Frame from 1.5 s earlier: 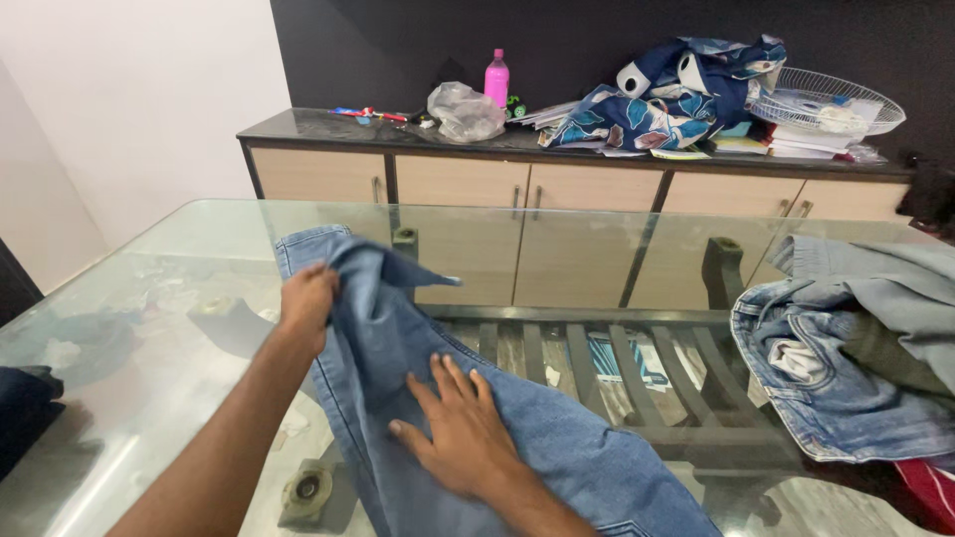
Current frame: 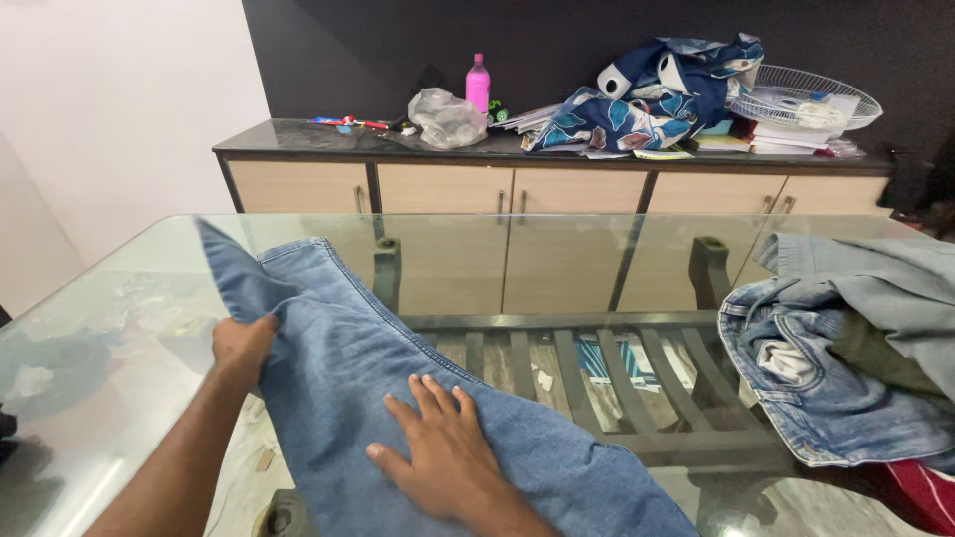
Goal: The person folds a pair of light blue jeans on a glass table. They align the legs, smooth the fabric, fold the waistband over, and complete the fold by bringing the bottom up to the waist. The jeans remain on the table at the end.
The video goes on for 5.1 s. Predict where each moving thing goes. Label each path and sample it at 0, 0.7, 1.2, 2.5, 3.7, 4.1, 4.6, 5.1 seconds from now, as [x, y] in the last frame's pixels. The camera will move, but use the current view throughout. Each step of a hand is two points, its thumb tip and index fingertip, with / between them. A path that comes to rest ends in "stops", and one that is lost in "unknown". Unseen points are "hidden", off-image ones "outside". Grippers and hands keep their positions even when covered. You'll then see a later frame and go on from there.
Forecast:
light blue jeans: [403, 400] [405, 396] [401, 393] [394, 441] stops
left hand: [281, 318]/[249, 317] [301, 306]/[293, 285] [325, 247]/[309, 208] [289, 354]/[267, 311] [282, 372]/[277, 306] [281, 350]/[243, 331] [271, 349]/[262, 305] [270, 320]/[234, 325]
right hand: [373, 450]/[393, 395] [380, 426]/[399, 379] [358, 465]/[402, 394] [387, 398]/[418, 367] [385, 392]/[412, 354] [392, 395]/[422, 371] [413, 360]/[421, 344] [356, 419]/[381, 387]

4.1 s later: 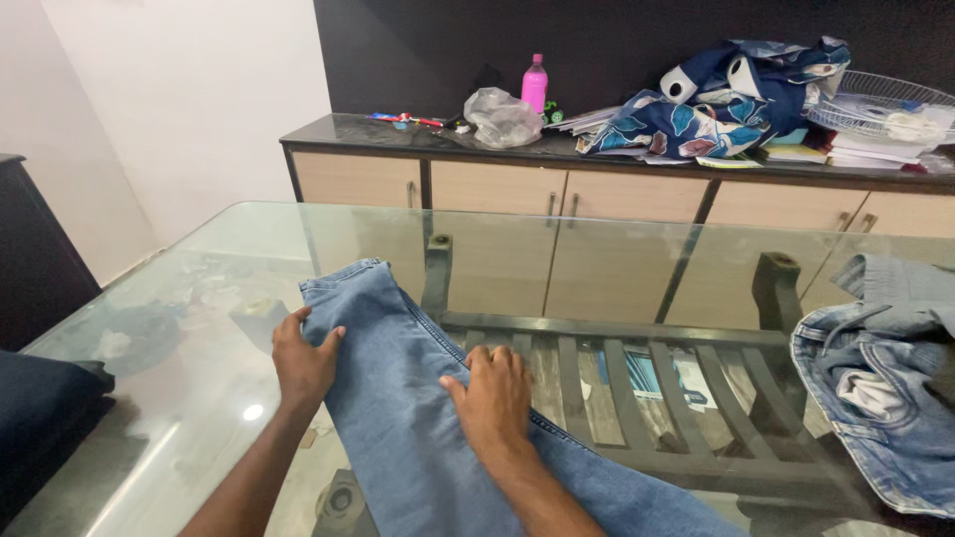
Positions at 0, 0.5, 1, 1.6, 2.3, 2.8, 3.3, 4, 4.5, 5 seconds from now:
light blue jeans: [440, 430] [442, 428] [436, 423] [434, 412] [436, 441] [420, 434] [413, 431] [419, 433] [427, 433] [445, 442]
left hand: [338, 332]/[305, 311] [330, 329]/[326, 287] [328, 302]/[295, 305] [340, 308]/[316, 285] [342, 329]/[339, 327] [331, 310]/[322, 315] [334, 324]/[327, 312] [354, 316]/[351, 300] [365, 313]/[354, 286] [422, 385]/[400, 341]
right hand: [441, 383]/[471, 364] [464, 352]/[473, 337] [408, 402]/[431, 375] [382, 462]/[429, 375] [381, 436]/[414, 375] [398, 477]/[430, 409] [399, 474]/[430, 409] [453, 404]/[474, 380] [482, 397]/[470, 383] [419, 450]/[448, 382]

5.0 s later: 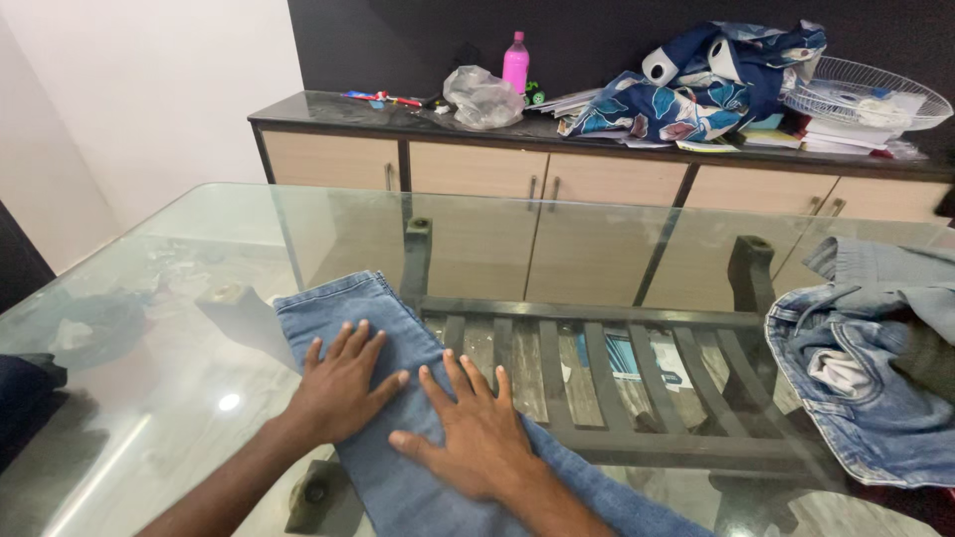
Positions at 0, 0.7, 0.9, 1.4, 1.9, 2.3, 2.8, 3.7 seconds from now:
light blue jeans: [425, 433] [452, 428] [458, 430] [472, 431] [479, 405] [483, 381] [543, 359] [511, 375]
left hand: [400, 374]/[376, 328] [404, 348]/[382, 303] [414, 365]/[407, 322] [416, 379]/[397, 341] [416, 331]/[412, 302] [391, 289]/[379, 259] [473, 383]/[458, 338] [489, 404]/[473, 366]
right hand: [396, 444]/[427, 371] [409, 526]/[427, 443] [403, 463]/[418, 404] [457, 478]/[457, 404] outside/[454, 444] [411, 438]/[436, 369] [467, 316]/[491, 287] [515, 397]/[523, 353]

